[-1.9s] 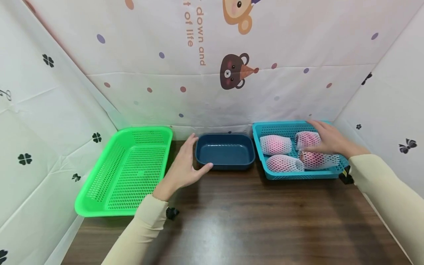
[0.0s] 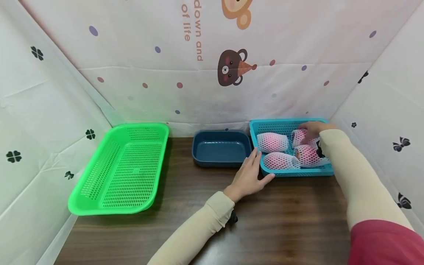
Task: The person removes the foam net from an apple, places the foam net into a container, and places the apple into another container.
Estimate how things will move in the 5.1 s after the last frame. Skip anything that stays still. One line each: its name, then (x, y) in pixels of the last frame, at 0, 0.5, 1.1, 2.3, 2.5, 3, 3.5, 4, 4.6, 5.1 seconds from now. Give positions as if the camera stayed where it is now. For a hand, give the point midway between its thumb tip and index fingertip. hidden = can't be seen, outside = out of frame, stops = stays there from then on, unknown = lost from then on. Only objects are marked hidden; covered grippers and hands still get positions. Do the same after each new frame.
red apple: (303, 136) (302, 137) (302, 136) (303, 133) (304, 131) (306, 128) (308, 124) (310, 127) (307, 135) (302, 139)
white foam net: (301, 137) (300, 137) (300, 137) (301, 134) (302, 132) (304, 128) (305, 125) (307, 127) (305, 135) (300, 139)
left hand: (270, 163) (269, 162) (268, 162) (269, 163) (268, 163) (266, 163) (259, 162) (254, 162) (242, 162) (230, 162)
right hand: (301, 137) (300, 137) (299, 137) (302, 132) (303, 129) (305, 127) (306, 124) (307, 126) (303, 134) (299, 139)

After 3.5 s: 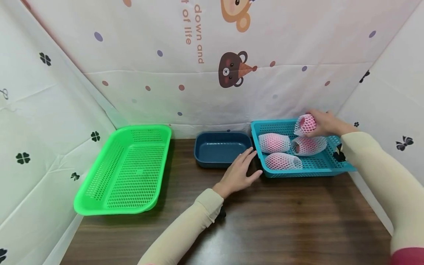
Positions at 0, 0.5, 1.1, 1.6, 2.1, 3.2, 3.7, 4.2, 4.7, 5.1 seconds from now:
red apple: (309, 124) (311, 127) (307, 135) (302, 139) (296, 145) (268, 152) (249, 159) (239, 163) (228, 169) (221, 173)
white foam net: (306, 125) (308, 127) (305, 134) (300, 139) (293, 145) (266, 152) (247, 159) (237, 163) (227, 170) (219, 174)
left hand: (261, 162) (255, 163) (244, 162) (231, 162) (221, 164) (206, 168) (202, 169) (199, 169) (197, 170) (195, 171)
right hand: (308, 125) (308, 126) (304, 134) (300, 139) (292, 145) (264, 152) (244, 159) (234, 163) (225, 170) (217, 174)

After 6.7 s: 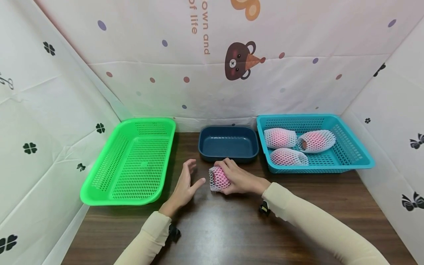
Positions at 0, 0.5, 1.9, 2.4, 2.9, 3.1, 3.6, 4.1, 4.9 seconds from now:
red apple: (222, 178) (222, 177) (225, 179) (226, 180) (227, 179) (227, 179) (226, 178) (218, 177) (204, 178)
white foam net: (221, 179) (221, 178) (226, 180) (229, 180) (230, 178) (230, 179) (229, 178) (225, 177) (224, 175)
left hand: (200, 170) (201, 169) (216, 183) (220, 181) (224, 178) (224, 178) (221, 178) (217, 177) (207, 180)
right hand: (218, 180) (218, 179) (228, 180) (232, 180) (236, 179) (237, 178) (237, 176) (236, 174) (236, 171)

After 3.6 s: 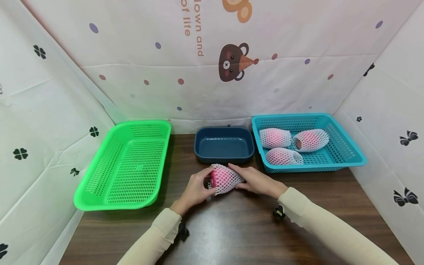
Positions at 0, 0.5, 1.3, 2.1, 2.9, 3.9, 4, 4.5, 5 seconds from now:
red apple: (222, 179) (214, 178) (200, 179) stops
white foam net: (225, 179) (222, 178) (220, 176) (218, 165) (213, 145) (211, 139) (210, 139) (210, 144) (210, 145)
left hand: (217, 179) (213, 178) (203, 181) stops
right hand: (233, 177) (232, 175) (232, 171) (230, 166) (223, 152) (214, 148) stops

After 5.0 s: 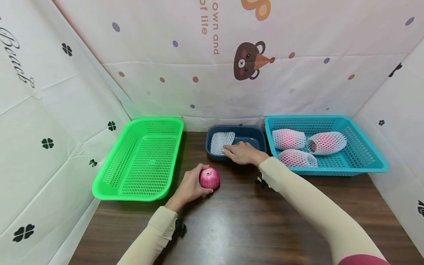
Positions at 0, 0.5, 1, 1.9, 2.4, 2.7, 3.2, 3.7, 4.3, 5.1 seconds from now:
red apple: (209, 179) (210, 179) (211, 179) (212, 179) (206, 169) (197, 158) (180, 147) (163, 142) (149, 141) (145, 139)
left hand: (212, 180) (212, 180) (214, 180) (214, 181) (208, 171) (200, 161) (182, 148) (164, 144) (149, 143) (145, 140)
right hand: (224, 149) (227, 150) (228, 149) (225, 155) (221, 160) (216, 161) (205, 159) (193, 160) (179, 160) (169, 160)

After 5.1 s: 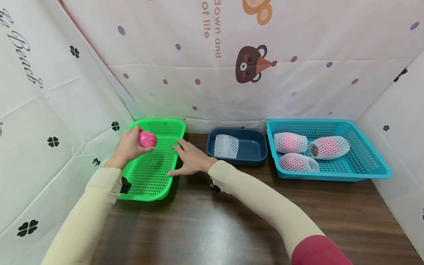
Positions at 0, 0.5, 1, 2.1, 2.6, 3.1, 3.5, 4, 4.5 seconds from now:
red apple: (147, 140) (144, 142) (141, 148) (143, 154) stops
left hand: (147, 141) (144, 143) (139, 149) (140, 156) (141, 156) (143, 155) (147, 149) (155, 139) (161, 138)

